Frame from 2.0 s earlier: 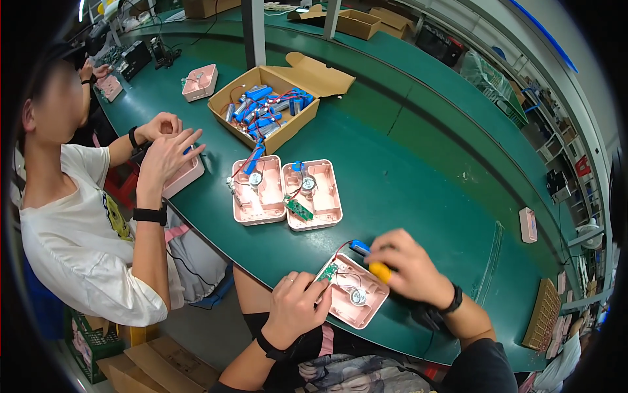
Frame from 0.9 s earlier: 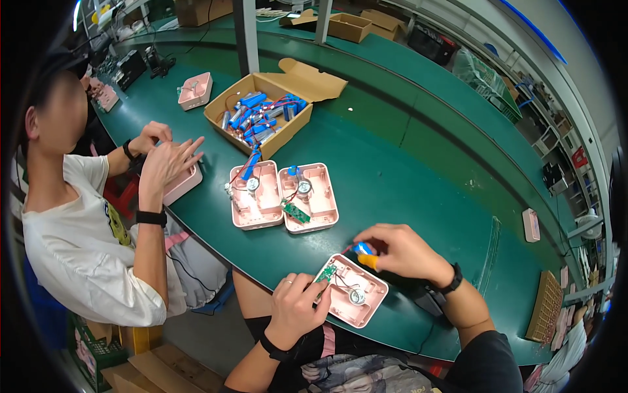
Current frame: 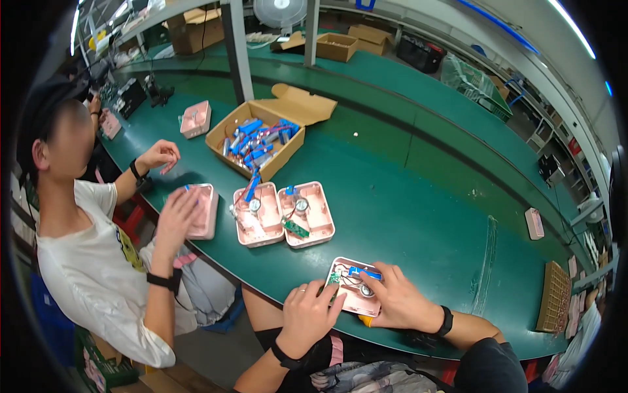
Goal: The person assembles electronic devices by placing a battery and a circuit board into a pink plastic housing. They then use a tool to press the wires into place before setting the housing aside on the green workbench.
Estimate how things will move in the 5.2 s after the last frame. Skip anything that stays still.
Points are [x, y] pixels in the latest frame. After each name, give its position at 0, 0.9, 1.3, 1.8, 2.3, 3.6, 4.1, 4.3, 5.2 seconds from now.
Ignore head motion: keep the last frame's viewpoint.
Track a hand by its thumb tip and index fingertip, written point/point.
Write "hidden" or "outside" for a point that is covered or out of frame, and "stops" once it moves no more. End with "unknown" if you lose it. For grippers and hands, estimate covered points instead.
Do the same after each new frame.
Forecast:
pink plastic housing: [355, 287] [509, 179] stops
pink plastic housing: [305, 213] [334, 280] [340, 278] [337, 286] [342, 288] [355, 287] [344, 283] [344, 284] [342, 279]
blue battery: [364, 273] [513, 181] [513, 181] [513, 181] [513, 181] [513, 181] [513, 181] [513, 181] hidden
blue battery: [290, 191] [290, 191] [379, 236] [373, 267] hidden [369, 263] [350, 250] stops
green circuit board: [295, 229] [318, 263] [335, 256] [338, 264] [347, 265] [333, 270] [323, 264] stops
left hand: [337, 296]/[331, 284] [311, 275]/[304, 270] [319, 265]/[312, 259] [320, 266]/[318, 261] [317, 289]/[309, 268] [331, 282]/[328, 278] [317, 279]/[315, 276] stops
right hand: [365, 316]/[365, 273] [373, 259]/[370, 240] [369, 243]/[360, 233] [362, 270]/[350, 260] [369, 272]/[361, 262] [378, 263]/[365, 253] [363, 290]/[354, 288] [358, 289]/[350, 288] [384, 277]/[380, 269]

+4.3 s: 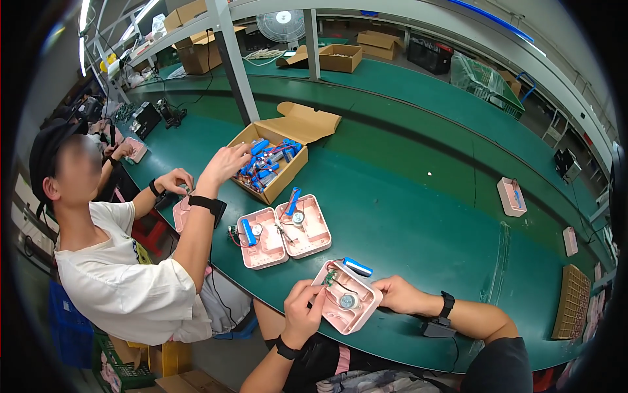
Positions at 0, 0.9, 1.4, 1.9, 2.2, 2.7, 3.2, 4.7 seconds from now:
pink plastic housing: [347, 298] [327, 300] [335, 302] [347, 307] [353, 314] [338, 310] [331, 308] [342, 322]
blue battery: [358, 267] [358, 267] [358, 267] [351, 259] [355, 261] [347, 286] [343, 289] [357, 301]
left hand: [322, 292]/[321, 289] [324, 291]/[321, 287] [330, 291]/[328, 287] stops
right hand: [365, 302]/[357, 300] [389, 290]/[386, 282] [355, 306]/[352, 284] [363, 268]/[354, 254] [363, 265]/[350, 253] [361, 288]/[350, 272] [361, 290]/[349, 277] [348, 319]/[357, 279]

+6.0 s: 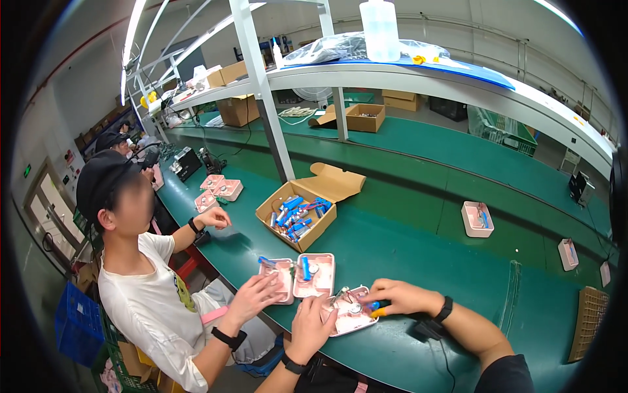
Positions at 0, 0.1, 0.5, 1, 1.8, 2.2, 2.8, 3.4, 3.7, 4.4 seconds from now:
pink plastic housing: [350, 311] [351, 313] [350, 318] [355, 328] [366, 340] [364, 342] [368, 347] [354, 336] stops
blue battery: [375, 306] [366, 308] [380, 278] [353, 301] stops
green circuit board: [341, 296] [338, 297] [341, 301] [353, 311] [353, 321] [349, 325] [353, 329] [340, 317] [342, 317] [335, 316]
left hand: [334, 311]/[326, 302] [336, 309]/[330, 302] [332, 305]/[331, 305] [342, 315]/[339, 308] [351, 331]/[345, 311] [352, 333]/[348, 317] [347, 338]/[349, 330] [332, 329]/[333, 324] [334, 330]/[335, 324] [328, 331]/[330, 322]
right hand: [375, 315]/[360, 298] [368, 315]/[356, 300] [378, 286]/[371, 274] [372, 317]/[361, 311] [373, 323]/[363, 317] [369, 326]/[362, 322] [371, 322]/[362, 319] [375, 341]/[359, 332] stops

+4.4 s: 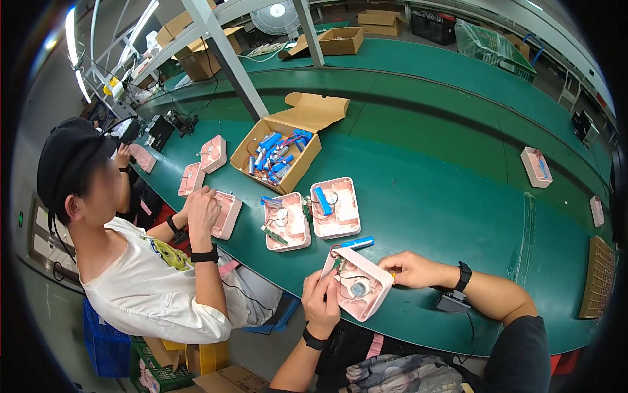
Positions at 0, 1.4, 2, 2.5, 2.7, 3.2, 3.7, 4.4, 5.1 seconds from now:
pink plastic housing: [358, 283] [388, 271] [361, 275] [340, 295] [337, 296] [347, 303] [353, 316] [354, 316] [384, 267]
blue battery: [357, 244] [357, 244] [357, 244] [357, 244] [357, 244] [357, 244] [362, 243] [368, 243] [395, 258]
green circuit board: [337, 263] hidden hidden hidden hidden hidden hidden [332, 252] [357, 271]
left hand: [332, 282]/[333, 271] [333, 293]/[333, 282] [337, 291]/[337, 281] [345, 288]/[345, 277] [346, 288]/[345, 277] [340, 282]/[342, 273] [327, 275]/[329, 269] [327, 265]/[329, 264] [356, 279]/[353, 273]
right hand: [382, 284]/[371, 278] [391, 297]/[378, 299] [392, 290]/[383, 289] [393, 294]/[385, 290] [394, 292]/[385, 290] [395, 251]/[389, 254] [362, 256]/[351, 250] [376, 240]/[364, 226] [396, 269]/[389, 263]

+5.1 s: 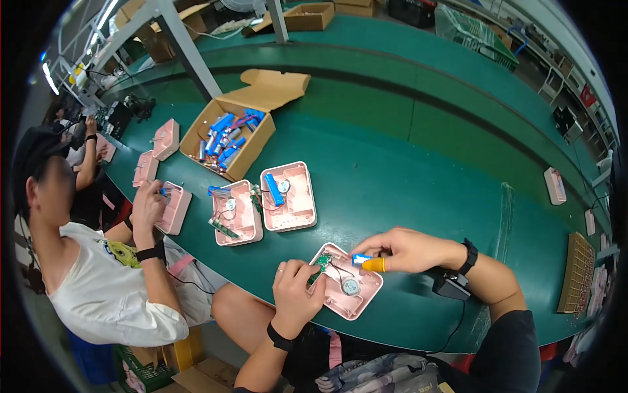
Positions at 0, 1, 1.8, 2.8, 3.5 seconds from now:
pink plastic housing: [347, 282] hidden [333, 283] [470, 125] [470, 125]
pink plastic housing: [289, 196] [289, 196] [289, 196] [307, 259] [314, 274]
blue battery: [362, 260] [337, 254] [352, 262] [478, 126] [478, 126]
blue battery: [274, 190] [274, 190] [274, 190] [307, 243] [360, 210]
green circuit board: [319, 267] hidden [330, 274] hidden hidden
right hand: [363, 267]/[354, 259] [354, 273]/[341, 260] [375, 307]/[366, 257] [330, 241]/[318, 233] [373, 222]/[363, 212]

